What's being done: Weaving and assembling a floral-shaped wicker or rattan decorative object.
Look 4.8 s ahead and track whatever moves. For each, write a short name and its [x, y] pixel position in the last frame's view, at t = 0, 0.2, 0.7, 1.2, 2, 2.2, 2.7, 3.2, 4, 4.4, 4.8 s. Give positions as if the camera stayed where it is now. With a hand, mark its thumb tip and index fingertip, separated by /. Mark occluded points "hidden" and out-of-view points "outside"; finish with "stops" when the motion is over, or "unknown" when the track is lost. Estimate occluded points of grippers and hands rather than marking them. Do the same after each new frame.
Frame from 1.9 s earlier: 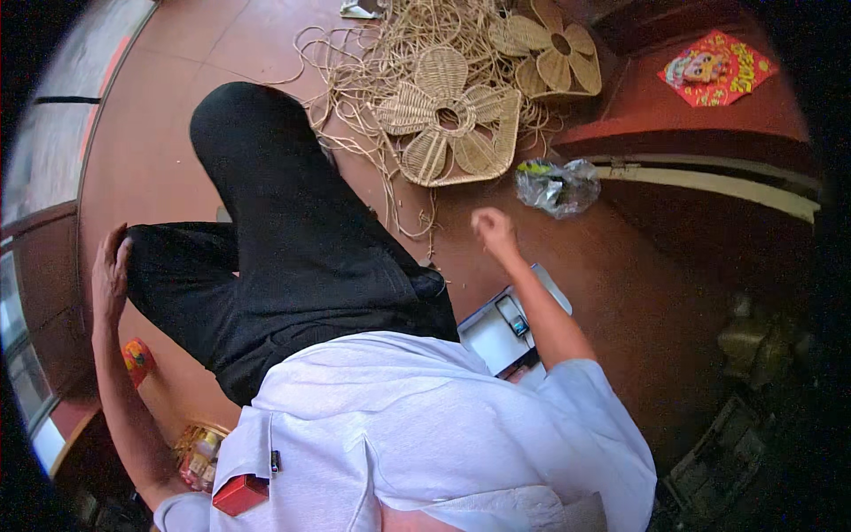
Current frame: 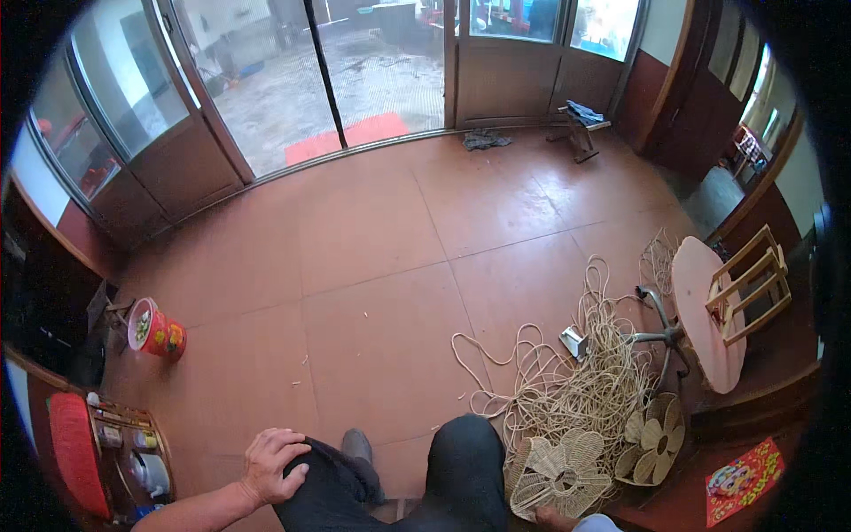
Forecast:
woven flower-pattern wicker basket: [561, 475] [563, 475] [585, 443] [587, 310] [372, 432] [373, 430] [369, 432] [367, 427] [365, 452] [363, 455] [353, 457]
left hand: [306, 470]/[305, 451] [300, 479]/[296, 462] [316, 441]/[313, 430] [322, 430]/[318, 420] [281, 441]/[289, 426] [282, 437]/[289, 426] [283, 438]/[290, 428] [276, 415]/[283, 404] [250, 438]/[235, 416] [261, 416]/[253, 391] [270, 382]/[270, 363]
right hand: [531, 517]/[529, 511] [536, 514]/[533, 506] [570, 466]/[569, 463] [604, 359]/[611, 348] [431, 435]/[412, 427] [430, 434]/[412, 426] [423, 435]/[409, 429] [423, 436]/[408, 421] [411, 437]/[392, 430] [391, 458]/[380, 448] [371, 466]/[356, 457]

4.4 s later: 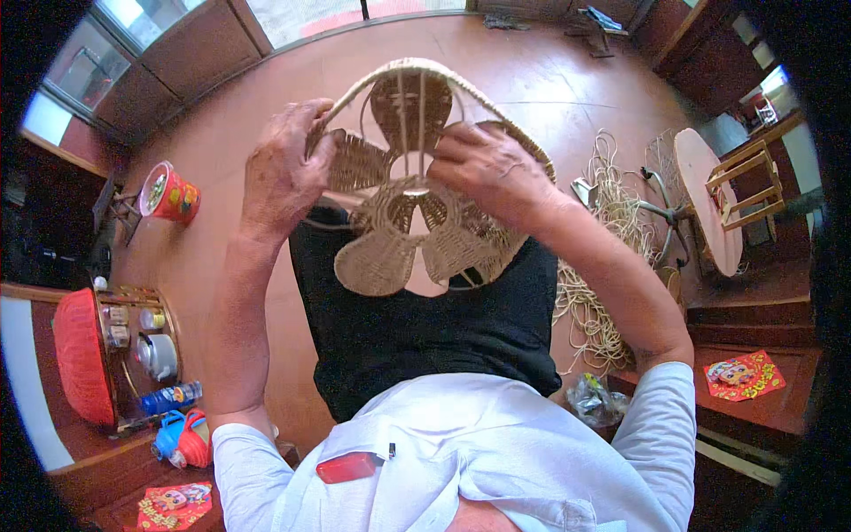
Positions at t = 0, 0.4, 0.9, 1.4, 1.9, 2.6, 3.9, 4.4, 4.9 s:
woven flower-pattern wicker basket: [420, 184] [411, 186] [419, 126] [422, 180] [424, 205] [428, 203] [419, 202] [391, 201] [378, 198]
left hand: [329, 129]/[325, 107] [341, 104]/[341, 93] [313, 157]/[306, 148] [345, 235]/[327, 215] [332, 237]/[324, 216] [340, 239]/[317, 205] [326, 235]/[309, 208] [290, 229]/[282, 207] [267, 210]/[272, 201]
right hand: [448, 185]/[438, 174] [432, 184]/[418, 174] [486, 144]/[490, 107] [465, 159]/[466, 126] [460, 148]/[470, 118] [462, 161]/[467, 154] [454, 161]/[456, 152] [563, 199]/[567, 188] [554, 321]/[553, 318]

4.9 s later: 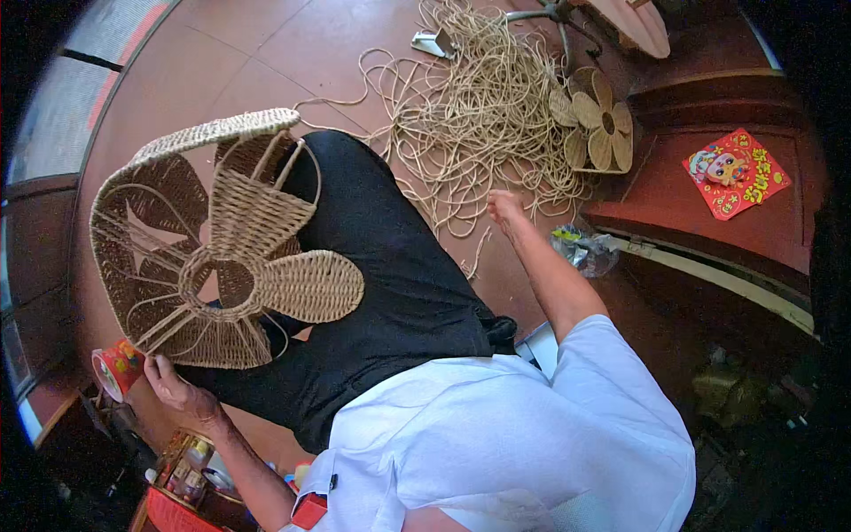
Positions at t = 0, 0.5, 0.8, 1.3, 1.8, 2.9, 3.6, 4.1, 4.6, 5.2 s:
woven flower-pattern wicker basket: [217, 249] [223, 250] [219, 249] [210, 235] [226, 229] [213, 240] [215, 252] [226, 268] [229, 291] [223, 242]
long beige weaving cord: hidden hidden hidden hidden hidden hidden hidden hidden [424, 137] [495, 112]
left hand: [155, 364]/[153, 346] [169, 350]/[144, 336] [164, 354]/[151, 339] [150, 372]/[130, 361] [170, 359]/[147, 346] [172, 356]/[159, 348] [166, 387]/[167, 376] [170, 389]/[168, 375] [187, 387]/[174, 382] [164, 379]/[173, 368]
right hand: [484, 194]/[482, 191] [391, 98]/[384, 89] [219, 185]/[216, 116] [198, 163]/[180, 101] [230, 189]/[210, 115] [242, 220]/[218, 112] [479, 163]/[475, 170] [450, 114]/[447, 120] [424, 142]/[427, 131] [506, 111]/[502, 106]

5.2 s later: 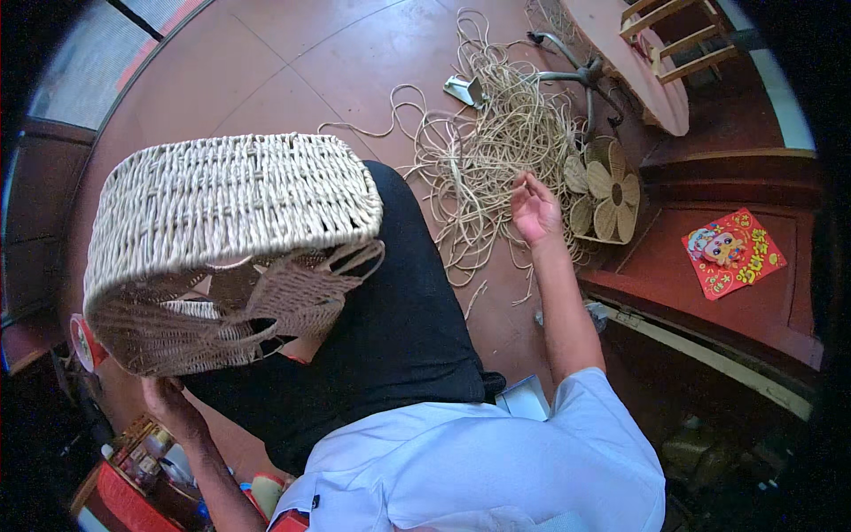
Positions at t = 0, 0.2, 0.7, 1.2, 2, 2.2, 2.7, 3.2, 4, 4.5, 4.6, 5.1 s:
long beige weaving cord: [520, 174] [536, 176] [574, 204] [460, 285] [390, 362] [387, 363] [421, 353] [294, 430] [371, 324] [369, 376] [350, 370] [270, 329]
left hand: [148, 373]/[158, 363] [140, 401]/[143, 385] [494, 363]/[510, 272] [323, 407]/[325, 383] [160, 441]/[163, 439] [153, 449]/[156, 447] [257, 427]/[252, 395] [446, 408]/[452, 331] [362, 362]/[351, 332] [346, 386]/[345, 372] [300, 386]/[301, 375] [132, 414]/[135, 412]
right hand: [531, 175]/[528, 169] [553, 185]/[538, 177] [608, 222]/[575, 240] [608, 143]/[597, 144] [658, 155]/[647, 153] [659, 151]/[650, 153] [554, 197]/[566, 208] [524, 162]/[499, 244] [625, 110]/[604, 149] [406, 408]/[363, 356] [405, 397]/[377, 343] [486, 228]/[481, 220]

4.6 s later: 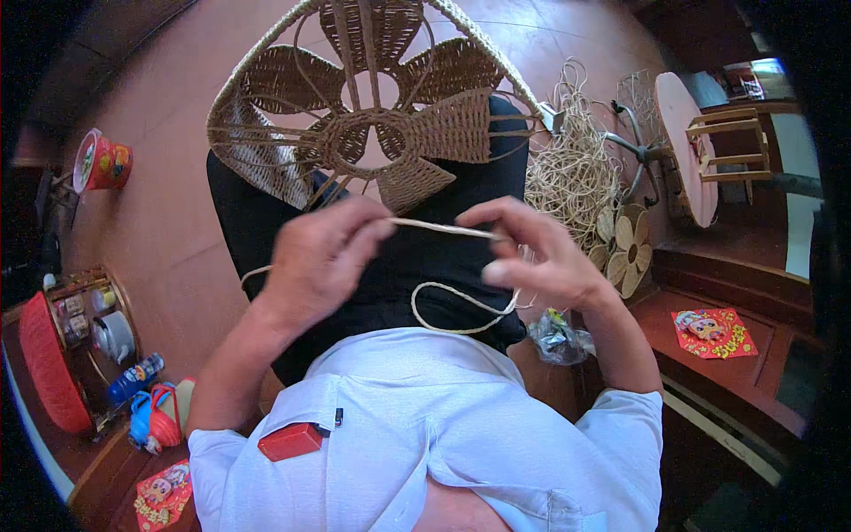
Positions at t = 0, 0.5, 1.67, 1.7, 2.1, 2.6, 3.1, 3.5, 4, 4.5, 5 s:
woven flower-pattern wicker basket: [368, 104] [368, 104] [368, 104] [368, 104] [368, 104] [368, 104] [368, 104] [368, 104] [367, 90] [372, 88] [374, 83]
long beige weaving cord: [443, 229] [358, 178] [432, 227] [432, 218] [344, 191] [390, 186] [393, 203] [356, 114] [336, 70] [339, 69] [352, 60]
left hand: [378, 228]/[380, 221] [111, 224]/[115, 226] [416, 235]/[425, 200] [401, 232]/[411, 207] [198, 209]/[199, 204] [335, 206]/[344, 188] [385, 218]/[395, 179] [283, 131]/[285, 126] [307, 92]/[306, 77] [314, 82]/[317, 69] [330, 68]/[332, 54]
right hand: [492, 264]/[472, 220] [566, 188]/[560, 185] [454, 227]/[454, 222] [458, 224]/[458, 219] [487, 202]/[485, 206] [441, 203]/[445, 194] [407, 213]/[411, 201] [443, 137]/[437, 125] [383, 90]/[371, 58] [385, 76]/[390, 68] [379, 68]/[385, 57]

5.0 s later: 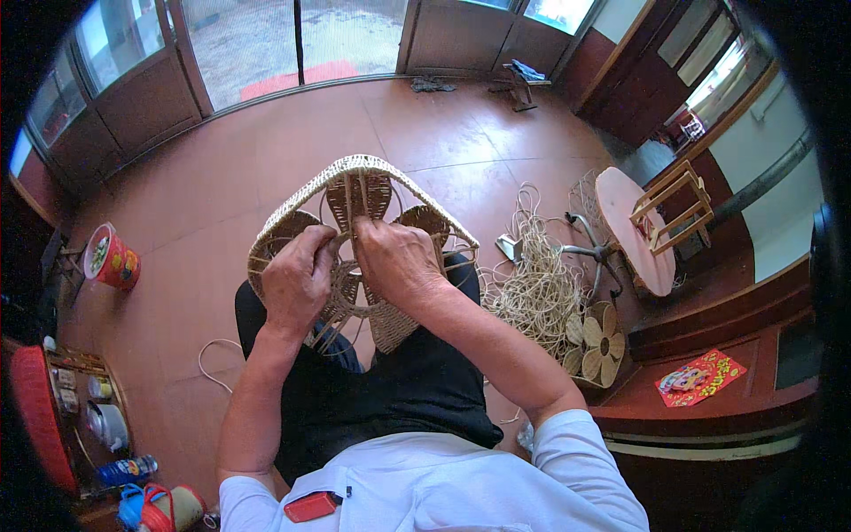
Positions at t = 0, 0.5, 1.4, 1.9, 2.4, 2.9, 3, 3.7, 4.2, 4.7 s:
long beige weaving cord: [343, 237] [345, 241] [371, 230] [394, 221] [308, 254] [298, 259] [296, 260] [299, 259] [314, 245] [308, 276]
left hand: [328, 244]/[329, 233] [333, 248]/[334, 237] [353, 252]/[357, 231] [368, 252]/[381, 217] [375, 260]/[387, 232] [378, 262]/[389, 237] [379, 262]/[389, 237] [355, 265]/[358, 250] [367, 262]/[363, 247] [369, 280]/[361, 282]
right hand: [362, 242]/[367, 232] [363, 249]/[367, 240] [389, 237]/[396, 233] [412, 219]/[418, 215] [406, 222]/[412, 214] [409, 225]/[400, 218] [407, 223]/[396, 214] [402, 242]/[407, 230] [388, 247]/[386, 239] [385, 264]/[383, 249]

